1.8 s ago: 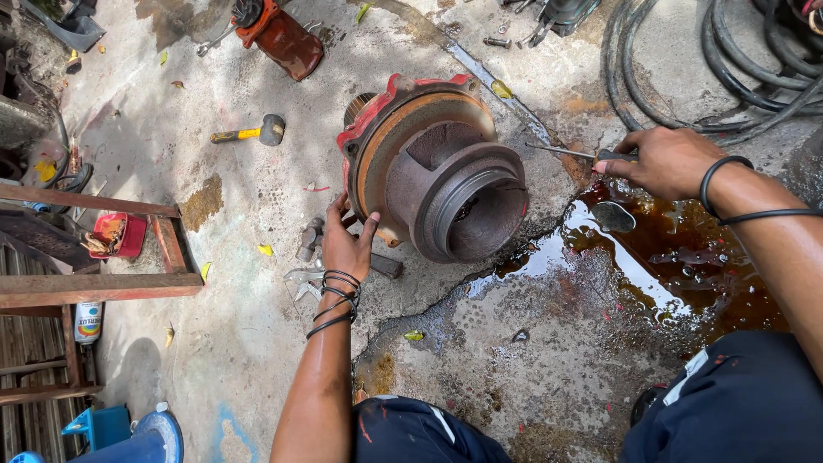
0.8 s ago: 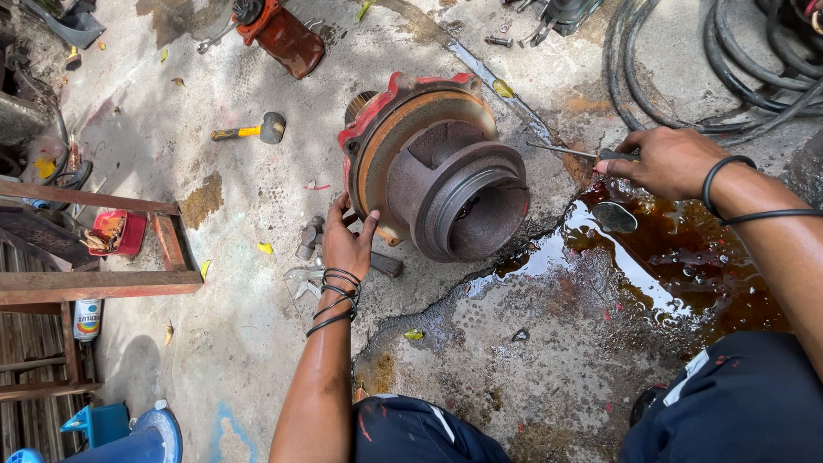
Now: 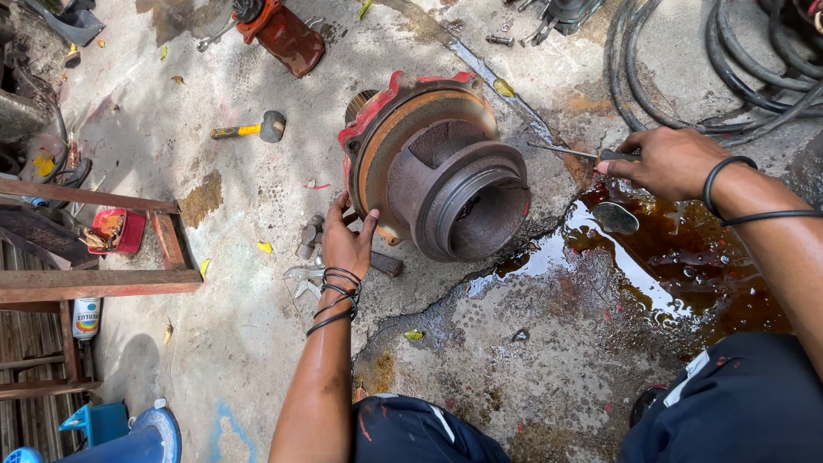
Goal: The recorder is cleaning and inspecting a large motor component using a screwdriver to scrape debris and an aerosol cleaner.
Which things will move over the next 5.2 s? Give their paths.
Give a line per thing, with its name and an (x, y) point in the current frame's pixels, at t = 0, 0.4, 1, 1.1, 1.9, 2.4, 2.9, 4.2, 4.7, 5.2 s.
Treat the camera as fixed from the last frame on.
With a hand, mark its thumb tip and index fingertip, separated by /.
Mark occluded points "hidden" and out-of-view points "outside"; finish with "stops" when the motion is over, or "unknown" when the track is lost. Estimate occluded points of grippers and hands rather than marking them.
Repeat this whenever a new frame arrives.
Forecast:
screwdriver with black and yellow handle: (588, 154) (588, 154) (589, 155) (589, 155) (591, 156) (590, 155) (590, 155) (591, 152) (598, 163) (615, 168)
right hand: (600, 169)/(629, 163) (601, 170)/(629, 164) (601, 171)/(629, 167) (601, 172)/(628, 166) (601, 171)/(631, 163) (601, 172)/(630, 166) (600, 173)/(630, 165) (601, 167)/(633, 159) (613, 175)/(640, 162) (622, 184)/(649, 169)

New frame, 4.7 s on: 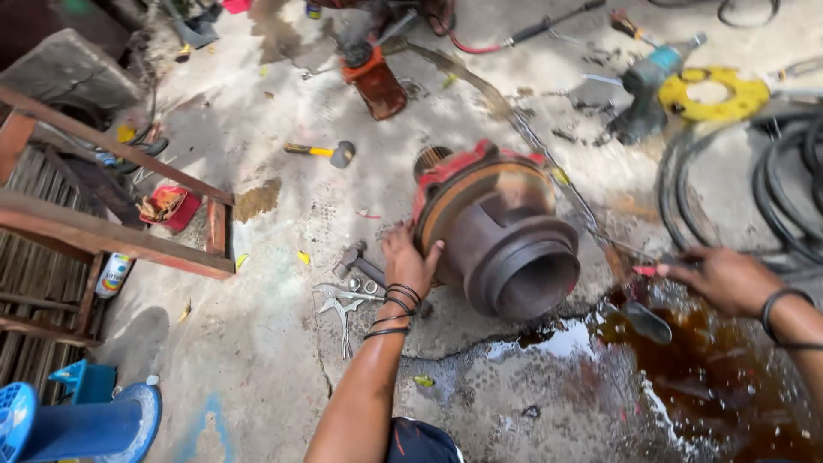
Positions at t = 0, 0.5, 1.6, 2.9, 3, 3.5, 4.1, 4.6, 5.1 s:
screwdriver with black and yellow handle: (649, 258) (665, 267) (667, 278) stops
right hand: (664, 272)/(689, 267) (671, 283)/(697, 276) (672, 290)/(693, 284) stops

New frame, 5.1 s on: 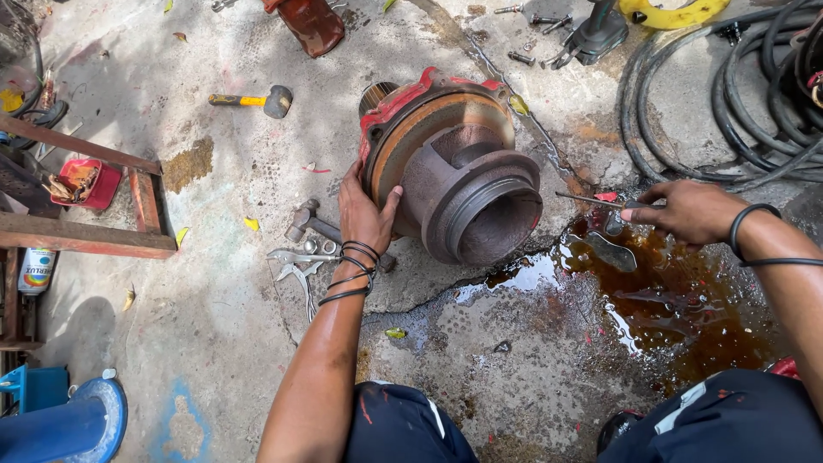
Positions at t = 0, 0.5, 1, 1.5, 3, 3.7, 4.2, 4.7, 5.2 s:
screwdriver with black and yellow handle: (617, 203) (619, 202) (620, 204) (620, 203) (618, 207) (614, 204) (611, 210) (601, 216) (588, 217)
left hand: (396, 191)/(358, 161) (396, 191)/(357, 162) (395, 190)/(357, 162) (394, 189)/(357, 162) (394, 192)/(356, 163) (394, 190)/(352, 163) (405, 195)/(354, 168) (414, 210)/(363, 181) (416, 223)/(366, 185)
right hand: (623, 219)/(645, 212) (625, 217)/(646, 209) (626, 218)/(648, 210) (627, 217)/(648, 210) (624, 218)/(647, 216) (628, 222)/(645, 207) (622, 224)/(641, 212) (606, 227)/(623, 228) (592, 226)/(612, 230)

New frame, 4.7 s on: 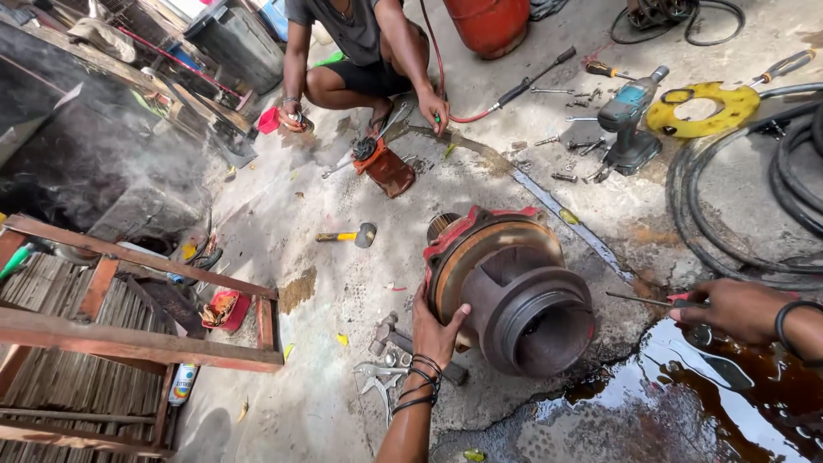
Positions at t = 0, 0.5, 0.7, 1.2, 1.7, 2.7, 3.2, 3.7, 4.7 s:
screwdriver with black and yellow handle: (666, 304) (653, 306) (651, 301) (638, 296) (709, 231) (623, 328) (598, 339) (600, 331) (605, 308)
left hand: (467, 308)/(422, 285) (471, 319)/(425, 288) (470, 318)/(426, 291) (460, 319)/(426, 296) (464, 304)/(415, 275) (453, 339)/(424, 307) (452, 340)/(426, 310) (451, 342)/(428, 312) (448, 353)/(429, 325)
right hand: (673, 315)/(697, 316) (658, 315)/(686, 318) (656, 313)/(681, 312) (638, 307)/(663, 307) (716, 251)/(736, 253) (633, 349)/(641, 336) (616, 353)/(620, 354) (617, 346)/(620, 346) (616, 320)/(629, 321)

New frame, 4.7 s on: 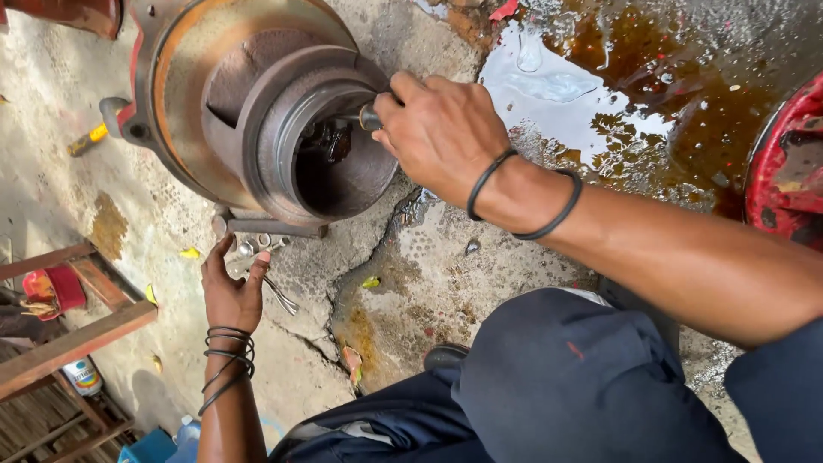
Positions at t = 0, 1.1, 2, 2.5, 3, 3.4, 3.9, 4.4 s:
screwdriver with black and yellow handle: (363, 118) (390, 119) (380, 164) (392, 185) (378, 146) (382, 137) (382, 139) (399, 117)
left hand: (265, 261)/(228, 241) (269, 277)/(261, 270) (287, 270)/(274, 265) (292, 267)/(278, 261) (292, 267)/(279, 260) (286, 274)/(280, 265) (281, 274)/(273, 263) (278, 283)/(274, 273)
right hand: (384, 127)/(401, 119) (421, 122)/(427, 96) (408, 177)/(408, 158) (413, 205)/(402, 179) (409, 164)/(384, 145) (411, 152)/(390, 131) (400, 149)/(392, 120) (415, 127)/(434, 101)

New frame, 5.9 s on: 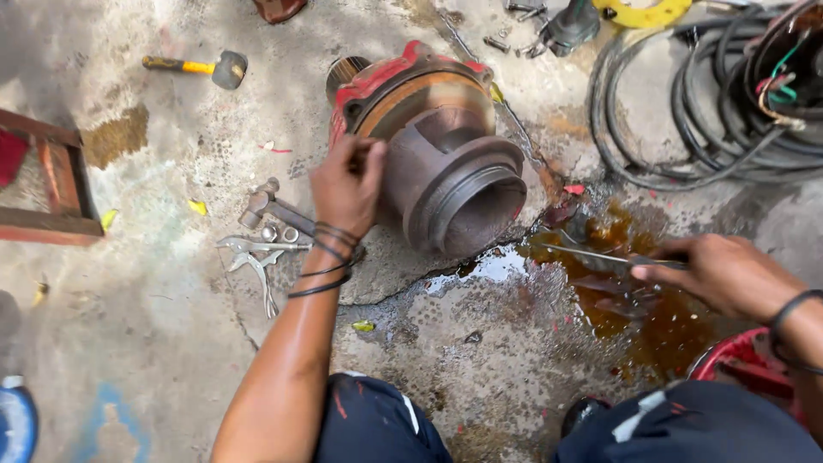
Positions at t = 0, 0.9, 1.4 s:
screwdriver with black and yellow handle: (622, 260) (452, 326) (412, 336)
dark metal ball-peen hammer: (291, 216) (310, 233) (285, 220)
left hand: (379, 144)/(376, 147) (330, 234)/(314, 252) (274, 191)/(284, 206)
right hand: (640, 271)/(661, 267) (455, 334)/(472, 318) (421, 344)/(434, 325)

